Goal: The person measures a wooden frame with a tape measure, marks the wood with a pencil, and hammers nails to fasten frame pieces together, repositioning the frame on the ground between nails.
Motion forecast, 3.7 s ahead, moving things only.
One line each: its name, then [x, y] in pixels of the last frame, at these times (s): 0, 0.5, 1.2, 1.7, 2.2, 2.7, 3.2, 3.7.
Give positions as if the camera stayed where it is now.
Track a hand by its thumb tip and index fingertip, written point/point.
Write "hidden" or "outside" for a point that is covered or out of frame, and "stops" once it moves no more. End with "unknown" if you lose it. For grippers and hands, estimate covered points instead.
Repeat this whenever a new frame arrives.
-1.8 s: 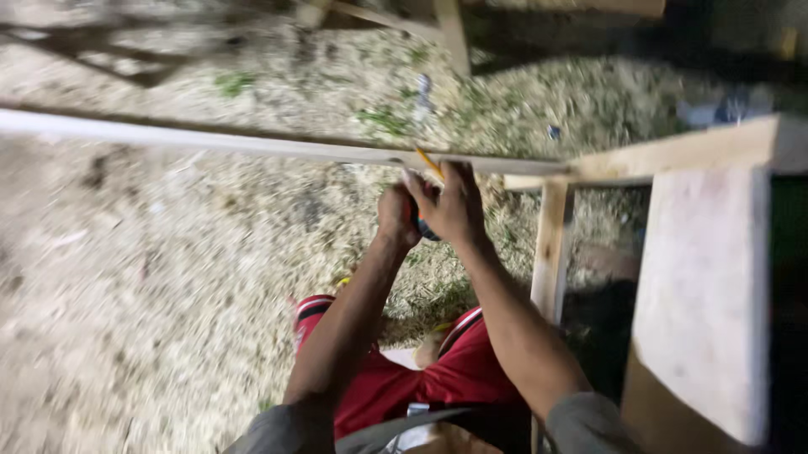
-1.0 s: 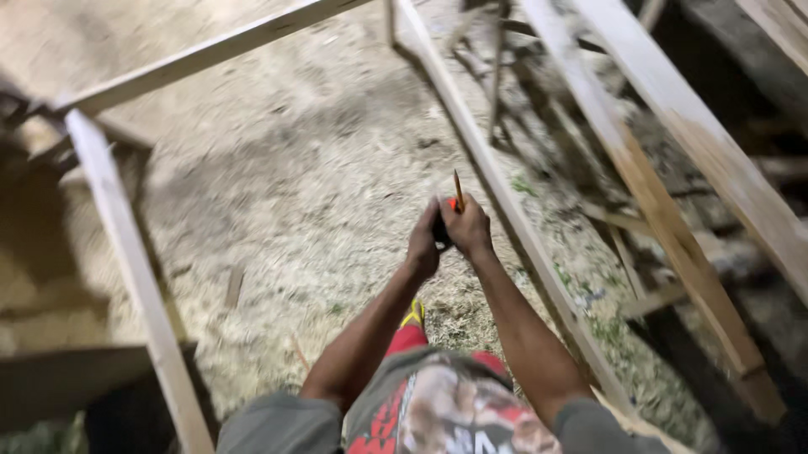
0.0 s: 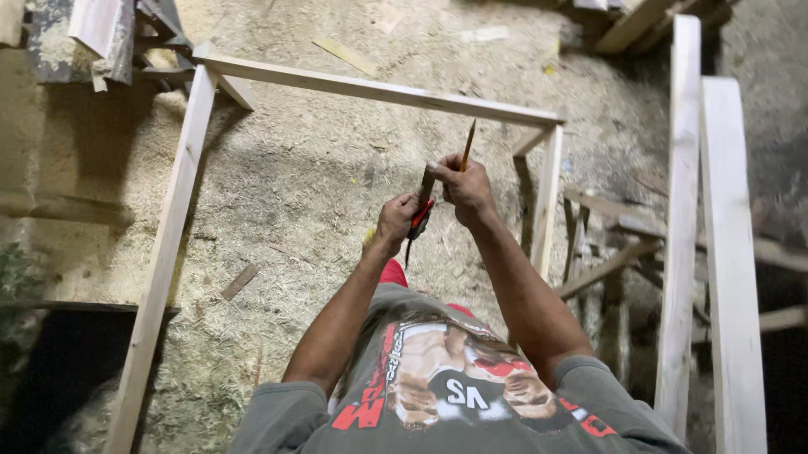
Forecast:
orange and blue tape measure: [420, 216] [354, 56] outside outside outside outside outside outside
yellow pencil: [467, 146] outside outside outside outside outside outside outside
left hand: [422, 192]/[425, 210] [344, 29]/[359, 42] outside outside outside outside outside outside
right hand: [430, 168]/[439, 172] [340, 17]/[357, 16] outside outside outside outside outside outside

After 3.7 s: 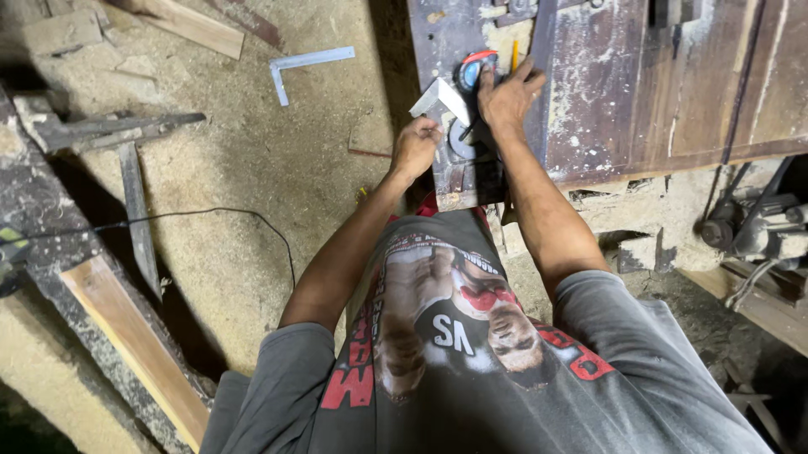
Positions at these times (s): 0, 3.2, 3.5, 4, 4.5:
left hand: [447, 120]/[444, 118] outside outside outside outside

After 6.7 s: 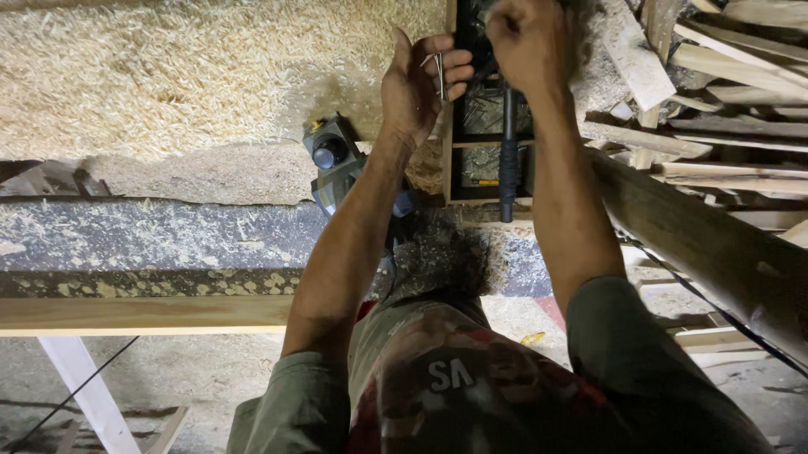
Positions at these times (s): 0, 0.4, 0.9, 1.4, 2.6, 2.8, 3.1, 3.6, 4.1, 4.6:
claw hammer: [509, 129] [513, 121] [490, 137] [292, 334] outside outside outside outside outside outside
steel nails: [439, 76] [420, 101] [396, 133] hidden outside outside outside outside hidden hidden
left hand: [398, 19]/[454, 33] [454, 46]/[463, 62] [409, 128]/[398, 119] [243, 341]/[249, 329] outside outside outside outside outside outside

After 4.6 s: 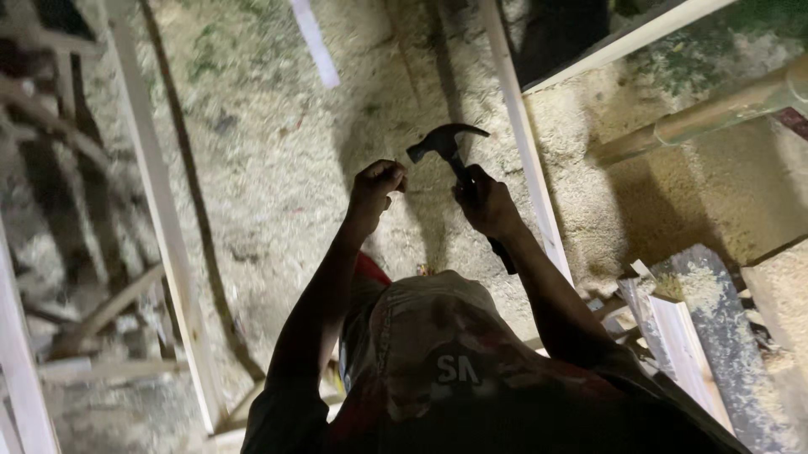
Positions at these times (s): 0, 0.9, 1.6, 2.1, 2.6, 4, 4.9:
claw hammer: [462, 174] outside outside outside outside outside outside
left hand: [399, 171]/[402, 173] outside outside outside outside outside outside
right hand: [455, 188]/[463, 180] outside outside outside outside outside outside

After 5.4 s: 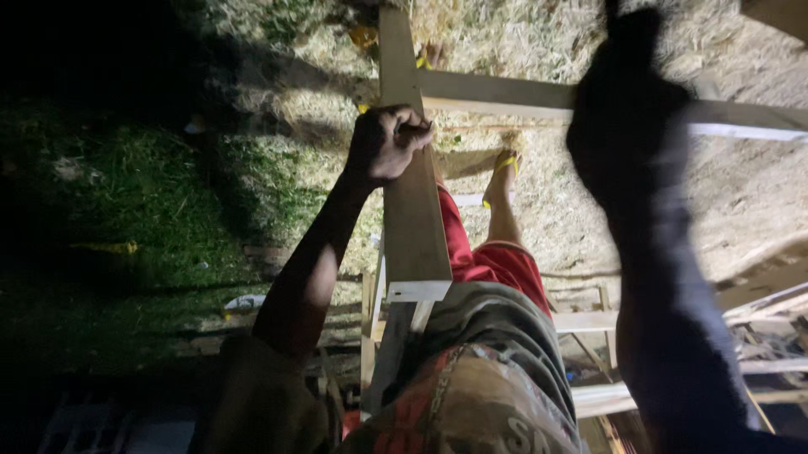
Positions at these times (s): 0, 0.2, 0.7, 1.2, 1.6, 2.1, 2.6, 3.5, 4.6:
claw hammer: [614, 15] [502, 101] [539, 31] hidden hidden hidden [516, 60] [462, 43] [499, 14]
steel nails: [427, 126] [428, 128] [427, 130] [425, 128] [425, 119] [423, 113] hidden hidden [420, 108]
left hand: [427, 135]/[417, 134] [430, 133]/[417, 132] [425, 134]/[416, 135] [413, 129]/[404, 131] [424, 127]/[416, 122] [437, 119]/[433, 100] [425, 104]/[423, 98] [425, 55]/[452, 68] [423, 117]/[415, 117]
right hand: [567, 112]/[579, 58] [547, 119]/[551, 81] [558, 112]/[554, 75] [569, 90]/[576, 61] [602, 57]/[623, 7] [564, 73]/[587, 20] [526, 104]/[540, 66] [446, 82]/[450, 65] [498, 57]/[504, 12]

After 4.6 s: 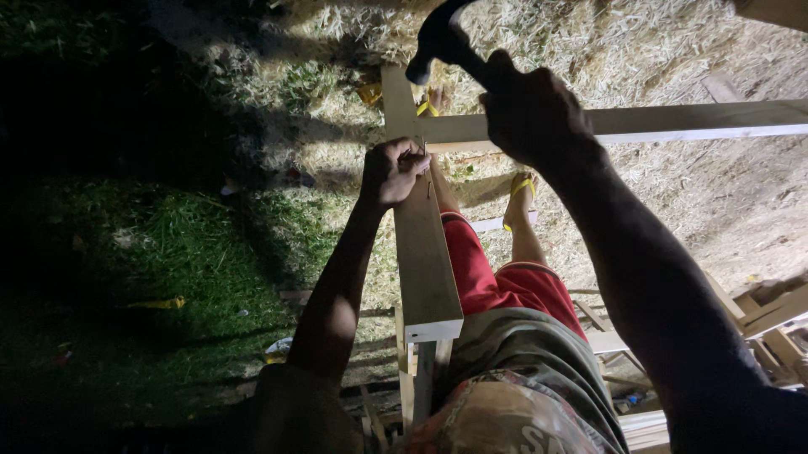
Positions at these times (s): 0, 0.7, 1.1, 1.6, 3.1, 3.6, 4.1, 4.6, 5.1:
claw hammer: [477, 69] [469, 119] [472, 119] [469, 111] [475, 137] [464, 145] [610, 181] outside outside
steel nails: [424, 151] [426, 153] [422, 153] [425, 154] [425, 176] hidden hidden hidden hidden
left hand: [429, 158]/[421, 159] [430, 160]/[419, 162] [429, 160]/[417, 162] [428, 161]/[416, 163] [389, 132]/[394, 129] [369, 126]/[382, 133] [487, 154]/[494, 169] outside outside
right hand: [483, 103]/[482, 67] [498, 118]/[494, 91] [500, 130]/[494, 98] [496, 114]/[491, 91] [494, 110]/[486, 71] [473, 142]/[458, 115] [594, 216]/[597, 206] outside outside

